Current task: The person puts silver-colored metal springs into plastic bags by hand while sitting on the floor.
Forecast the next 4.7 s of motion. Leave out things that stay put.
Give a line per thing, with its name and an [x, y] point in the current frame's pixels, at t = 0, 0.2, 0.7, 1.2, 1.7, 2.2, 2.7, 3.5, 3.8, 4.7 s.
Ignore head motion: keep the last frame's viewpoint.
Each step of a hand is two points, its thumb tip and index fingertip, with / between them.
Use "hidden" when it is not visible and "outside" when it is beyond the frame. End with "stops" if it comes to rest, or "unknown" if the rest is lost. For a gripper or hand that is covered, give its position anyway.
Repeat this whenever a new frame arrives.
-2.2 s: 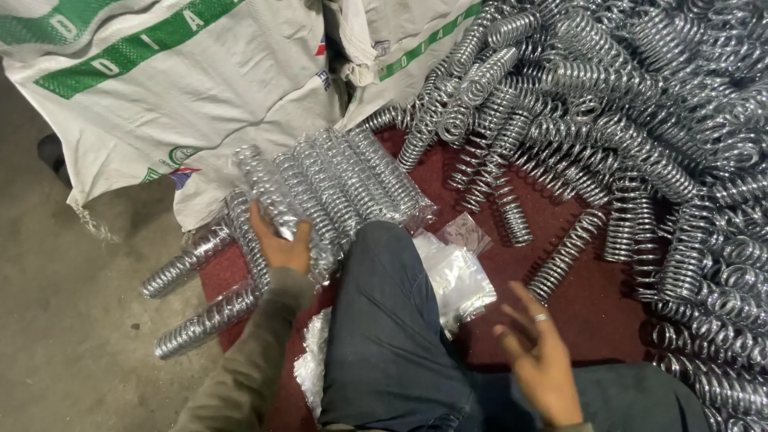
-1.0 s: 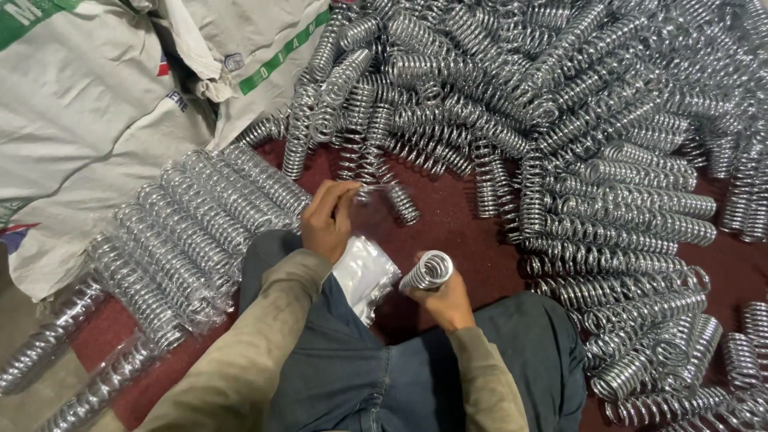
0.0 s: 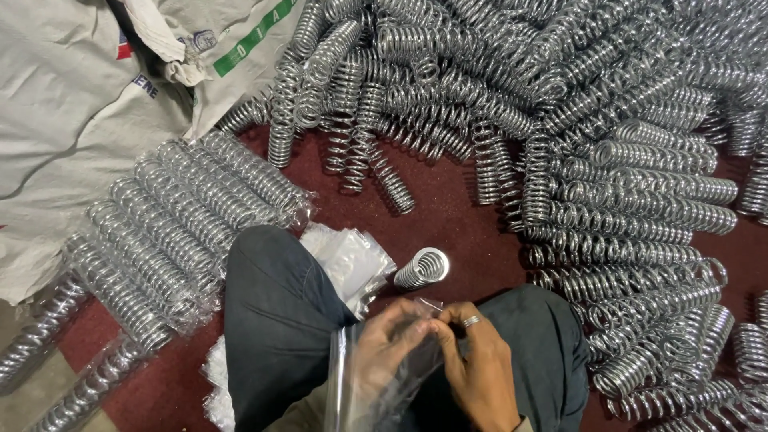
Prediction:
silver metal spring: [421, 269] [421, 269] [421, 269] [421, 269] [421, 269] [424, 267] [420, 276] [415, 270] [414, 268] [410, 310]
clear plastic bag: [382, 366] [362, 351] [356, 356] [375, 317] [394, 320] [406, 286] [426, 285] [414, 274] [412, 270] [410, 310]
left hand: [427, 324]/[427, 323] [382, 338]/[431, 353] [387, 280]/[394, 310] [403, 271]/[404, 278] [409, 275]/[409, 275] [420, 239]/[419, 249] [402, 274]/[408, 281] [388, 279]/[391, 287] [398, 291]/[391, 278] [429, 319]/[433, 278]
right hand: [434, 325]/[441, 325] [451, 322]/[447, 332] [425, 325]/[423, 337] [436, 290]/[432, 296] [443, 279]/[440, 286] [453, 257]/[448, 259] [442, 260]/[434, 263] [421, 281]/[428, 274] [427, 281]/[427, 277] [426, 308]/[417, 313]

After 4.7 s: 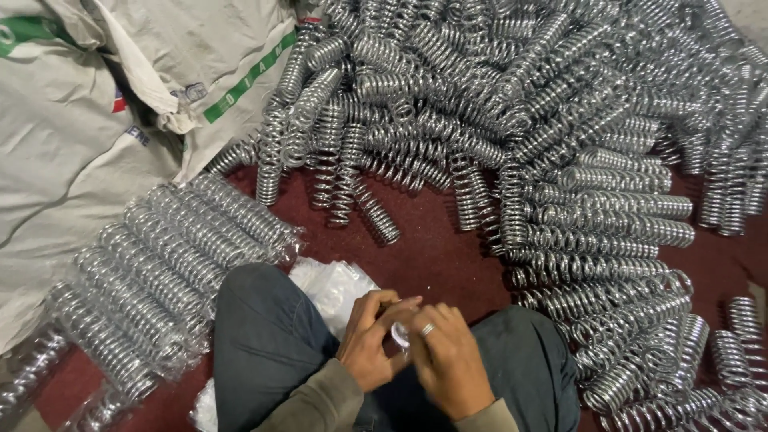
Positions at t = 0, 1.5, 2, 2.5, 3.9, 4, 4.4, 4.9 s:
silver metal spring: [400, 332] [100, 330] [101, 334] [89, 334] stops
clear plastic bag: [400, 332] [100, 330] [101, 334] [89, 334] stops
silver metal spring: hidden hidden hidden [535, 280] [421, 312] stops
clear plastic bag: hidden hidden hidden hidden hidden hidden [346, 269] [386, 403]
left hand: [419, 340]/[420, 300] [114, 308]/[56, 318] [120, 306]/[82, 329] [244, 245]/[227, 232] [314, 280]/[297, 275] [308, 281]/[300, 275] [337, 249]/[344, 254] [380, 351]/[392, 348]

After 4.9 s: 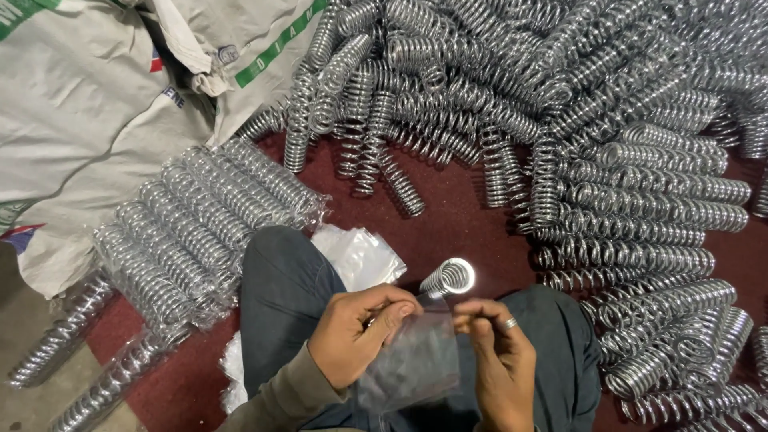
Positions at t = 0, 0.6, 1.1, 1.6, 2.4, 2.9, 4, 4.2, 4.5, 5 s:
silver metal spring: [446, 280] [446, 280] [446, 280] [446, 280] [444, 295] [446, 291] [418, 321] [411, 330] [418, 335] [272, 165]
clear plastic bag: [410, 358] [382, 377] [419, 367] [394, 365] [437, 311] [441, 301] [415, 320] [410, 329] [418, 334] [272, 165]
left hand: [407, 308]/[419, 307] [453, 344]/[448, 339] [447, 339]/[446, 341] [423, 284]/[427, 308] [429, 272]/[428, 282] [412, 279]/[413, 282] [453, 345]/[445, 300] [439, 339]/[442, 342] [447, 351]/[454, 324] [299, 216]/[306, 180]
right hand: [486, 317]/[457, 308] [463, 327]/[465, 327] [475, 327]/[474, 333] [455, 322]/[451, 326] [458, 273]/[451, 276] [453, 292]/[456, 276] [431, 316]/[428, 312] [430, 342]/[444, 340] [441, 339]/[449, 302] [465, 330]/[474, 300]

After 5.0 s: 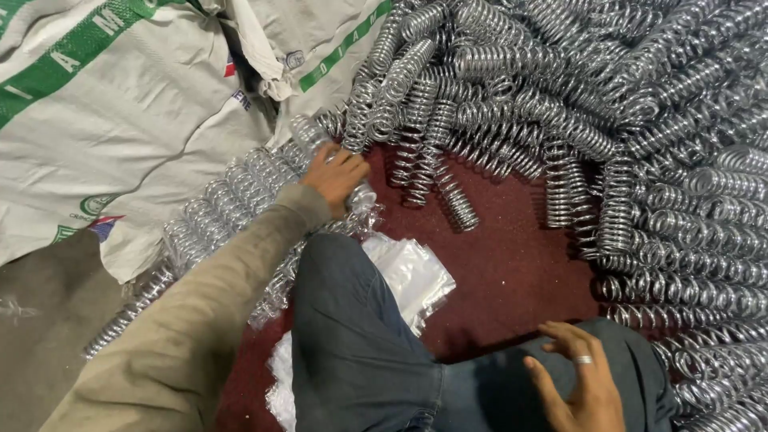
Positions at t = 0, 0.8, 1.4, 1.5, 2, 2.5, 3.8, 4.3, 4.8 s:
silver metal spring: [334, 166] [317, 181] [310, 181] stops
clear plastic bag: [334, 166] [317, 181] [310, 181] stops
silver metal spring: hidden [758, 317] [489, 296] [490, 298] [493, 304] [493, 304] [491, 290] [491, 283] [493, 293]
clear plastic bag: hidden hidden hidden hidden [487, 371] [493, 402] [479, 319] [490, 294] [500, 291]
left hand: [355, 218]/[366, 182] [367, 223]/[363, 193] [383, 246]/[383, 242] [382, 237]/[383, 235] [456, 286]/[468, 281] [499, 351]/[502, 332] [467, 282]/[470, 287] [462, 286]/[462, 283] [455, 293]/[463, 285]
right hand: [531, 358]/[542, 327] [727, 301]/[738, 309] [486, 278]/[500, 291] [492, 280]/[504, 287] [505, 292]/[507, 282] [516, 342]/[513, 347] [496, 281]/[490, 284] [488, 278]/[484, 287] [498, 304]/[502, 283]

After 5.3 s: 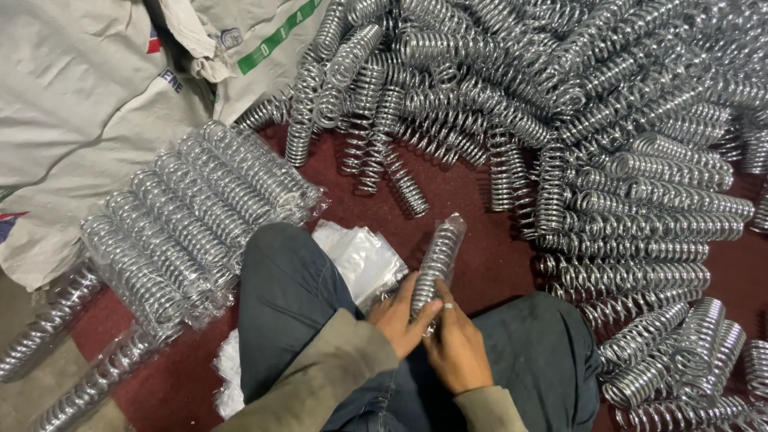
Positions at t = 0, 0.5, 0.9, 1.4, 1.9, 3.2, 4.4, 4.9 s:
silver metal spring: [437, 266] [439, 317] [425, 317] [218, 269] [135, 247] [114, 245] stops
clear plastic bag: [437, 266] [439, 317] [425, 317] [216, 270] [135, 247] [114, 245] stops
silver metal spring: hidden hidden hidden hidden hidden [435, 286] [446, 272] [448, 278]
clear plastic bag: hidden hidden hidden hidden hidden [404, 295] [440, 294] [445, 282]
clear plastic bag: hidden hidden hidden hidden hidden hidden [408, 387] [420, 362]
left hand: [436, 302]/[416, 270] [454, 322]/[460, 317] [448, 359]/[428, 292] [245, 247]/[194, 219] [160, 243]/[85, 222] [425, 265]/[428, 229] [437, 255]/[440, 262] [427, 279]/[422, 280]
right hand: [424, 329]/[440, 279] [445, 332]/[461, 339] [453, 330]/[448, 309] [385, 367]/[376, 305] [578, 260]/[584, 254] [455, 252]/[455, 254] [471, 261]/[462, 264] [446, 294]/[449, 287]

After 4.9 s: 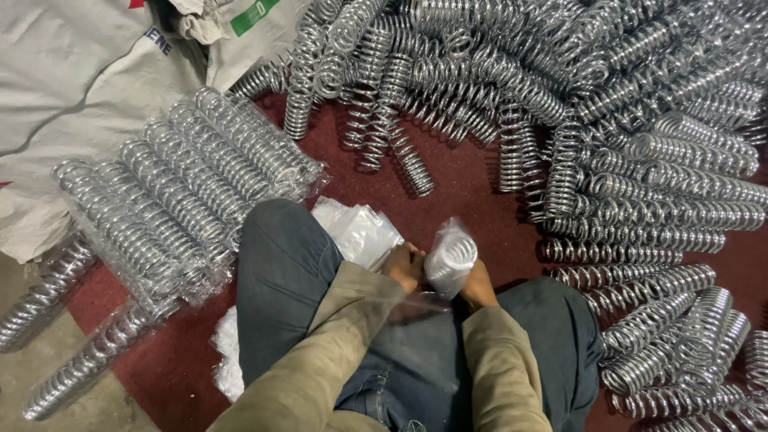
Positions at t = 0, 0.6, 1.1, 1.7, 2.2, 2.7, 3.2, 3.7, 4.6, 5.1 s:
silver metal spring: [451, 259] [448, 248] [432, 280] [444, 275] [221, 186] [134, 193] [125, 202] stops
clear plastic bag: [449, 264] [448, 246] [425, 284] [442, 280] [214, 188] [133, 193] [125, 202] stops
clear plastic bag: [420, 342] [472, 298] [448, 357] [401, 361] [401, 361] [401, 361] [412, 350] [353, 320] [311, 343] [440, 372]
silver metal spring: hidden hidden hidden hidden hidden hidden [635, 186] [435, 248] stops
left hand: [430, 260]/[424, 260] [437, 271]/[428, 239] [448, 308]/[450, 262] [440, 306]/[440, 258] [269, 197]/[208, 164] [154, 192]/[126, 148] [378, 323]/[381, 320] [335, 317]/[346, 317] [311, 318]/[313, 314] [181, 321]/[261, 403]
right hand: [448, 274]/[451, 267] [449, 286]/[448, 279] [464, 259]/[449, 250] [462, 294]/[452, 256] [446, 303]/[448, 258] [618, 202]/[607, 213] [586, 240]/[609, 208] [438, 241]/[440, 233] [458, 350]/[457, 279] [489, 318]/[476, 339]

